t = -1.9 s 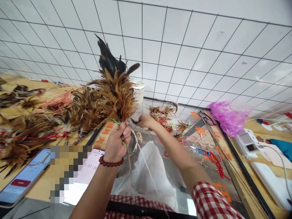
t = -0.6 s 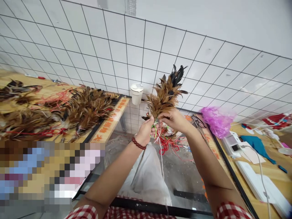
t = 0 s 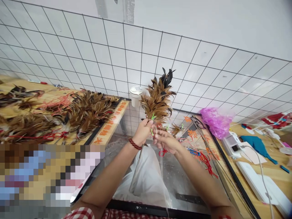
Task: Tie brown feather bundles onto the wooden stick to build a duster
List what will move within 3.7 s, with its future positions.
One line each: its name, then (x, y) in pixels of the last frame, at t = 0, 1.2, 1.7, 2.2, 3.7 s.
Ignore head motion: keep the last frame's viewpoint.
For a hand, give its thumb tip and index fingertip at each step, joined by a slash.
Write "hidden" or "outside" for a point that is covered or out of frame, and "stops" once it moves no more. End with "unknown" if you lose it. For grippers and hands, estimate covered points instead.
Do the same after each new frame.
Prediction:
feather duster on wooden stick: (156, 102) (175, 137) (159, 102) (133, 97) (153, 103)
white binding string: (161, 146) (193, 160) (187, 142) (166, 160) (166, 160)
brown feather bundle: hidden hidden hidden (172, 129) (155, 115)
left hand: (156, 120)/(153, 124) (158, 140)/(158, 142) (152, 119)/(148, 124) (134, 118)/(136, 119) (152, 122)/(151, 127)
right hand: (156, 133)/(152, 133) (177, 126)/(176, 129) (193, 148)/(195, 153) (169, 124)/(169, 125) (152, 121)/(153, 123)

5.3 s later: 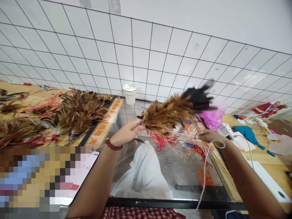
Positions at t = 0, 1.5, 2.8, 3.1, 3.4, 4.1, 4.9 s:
feather duster on wooden stick: hidden (148, 88) (163, 93) (177, 102) (191, 111) (186, 111) (168, 108)
white binding string: (210, 146) (163, 143) (180, 140) (180, 144) (181, 146) (179, 146) (190, 147)
right hand: (195, 138)/(198, 141) (174, 114)/(174, 114) (166, 116)/(164, 119) (166, 118)/(164, 121) (165, 114)/(165, 117) (164, 113)/(163, 116) (180, 126)/(181, 127)

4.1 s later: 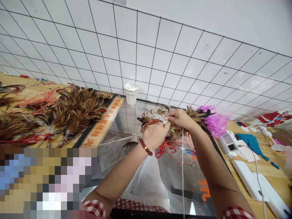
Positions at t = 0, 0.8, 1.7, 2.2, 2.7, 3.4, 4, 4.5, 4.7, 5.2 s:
feather duster on wooden stick: (191, 117) (172, 114) (122, 68) (128, 69) (142, 73) (164, 90) (152, 86) (134, 71) (137, 73) (140, 78)
white binding string: (182, 158) (196, 160) (133, 123) (133, 123) (133, 123) (171, 151) (166, 156) (148, 147) stops
brown feather bundle: hidden hidden hidden hidden hidden hidden hidden hidden (154, 112) (169, 116)
left hand: (166, 131)/(169, 123) (142, 122)/(144, 123) (123, 100)/(119, 104) (127, 99)/(124, 104) (139, 101)/(135, 106) (160, 113)/(157, 116) (150, 107)/(151, 111) (137, 100)/(138, 106) (141, 101)/(142, 107) (142, 103)/(144, 107)
right hand: (166, 118)/(165, 120) (183, 132)/(183, 133) (162, 118)/(159, 116) (163, 113)/(161, 113) (163, 120)/(160, 120) (167, 118)/(168, 121) (165, 121)/(165, 125) (147, 122)/(148, 119) (153, 114)/(153, 117) (167, 116)/(169, 116)

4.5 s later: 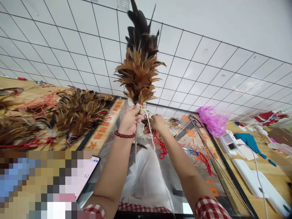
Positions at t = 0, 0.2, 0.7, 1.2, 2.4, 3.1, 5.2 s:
feather duster on wooden stick: (139, 74) (142, 76) (145, 81) (152, 88) (169, 95) (159, 86) (159, 85)
white binding string: (154, 149) (154, 149) (154, 149) (154, 149) (154, 149) (176, 156) (175, 158)
brown feather bundle: hidden (157, 113) (172, 118) (185, 116) (170, 111) hidden hidden
left hand: (142, 102)/(143, 108) (146, 103)/(147, 109) (147, 105)/(148, 109) (155, 109)/(154, 113) (164, 116)/(161, 119) (160, 111)/(158, 115) (155, 111)/(153, 116)
right hand: (149, 123)/(150, 120) (156, 116)/(156, 119) (170, 117)/(172, 117) (175, 114)/(177, 115) (163, 119)/(167, 123) (160, 124)/(159, 125) (161, 120)/(156, 124)

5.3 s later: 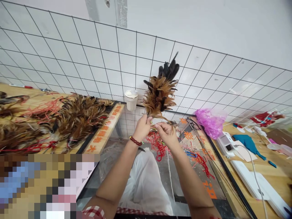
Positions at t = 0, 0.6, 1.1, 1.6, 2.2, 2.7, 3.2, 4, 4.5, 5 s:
feather duster on wooden stick: (160, 94) (190, 116) (182, 137) (157, 97) (172, 107) (140, 90) (152, 85) (152, 89) (137, 82) (150, 95)
white binding string: (168, 159) (184, 157) (199, 155) (189, 135) (203, 138) (180, 146) (157, 154) (151, 136) (151, 150) (151, 150)
brown feather bundle: hidden hidden hidden (167, 139) (167, 139) (167, 139) (167, 139) (167, 139) (168, 139) (179, 131)
left hand: (152, 118)/(151, 121) (165, 132)/(163, 130) (157, 137)/(155, 140) (151, 118)/(150, 123) (155, 126)/(150, 129) (139, 111)/(139, 115) (149, 111)/(149, 117) (145, 112)/(146, 117) (137, 107)/(138, 112) (150, 112)/(149, 117)
right hand: (156, 124)/(154, 127) (165, 115)/(164, 117) (183, 120)/(187, 121) (201, 142)/(202, 147) (206, 102)/(203, 106) unknown

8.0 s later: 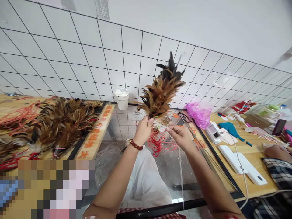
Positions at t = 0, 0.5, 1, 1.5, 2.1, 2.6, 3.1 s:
feather duster on wooden stick: (160, 96) (183, 111) (187, 132) (184, 111) (138, 78) (132, 80) (135, 83)
white binding string: (180, 159) (189, 164) (189, 159) (208, 160) (152, 146) stops
brown feather bundle: hidden hidden hidden hidden (152, 125) (151, 122) (166, 120)
left hand: (153, 119)/(152, 123) (164, 131)/(163, 133) (170, 139)/(169, 136) (157, 126)/(152, 129) (134, 107)/(136, 115) (132, 107)/(135, 113) (138, 109)/(141, 114)
right hand: (166, 129)/(166, 133) (171, 120)/(169, 121) (166, 119)/(164, 121) (205, 136)/(208, 140) (185, 144)/(183, 145) (150, 123)/(150, 123) (168, 122)/(166, 124)

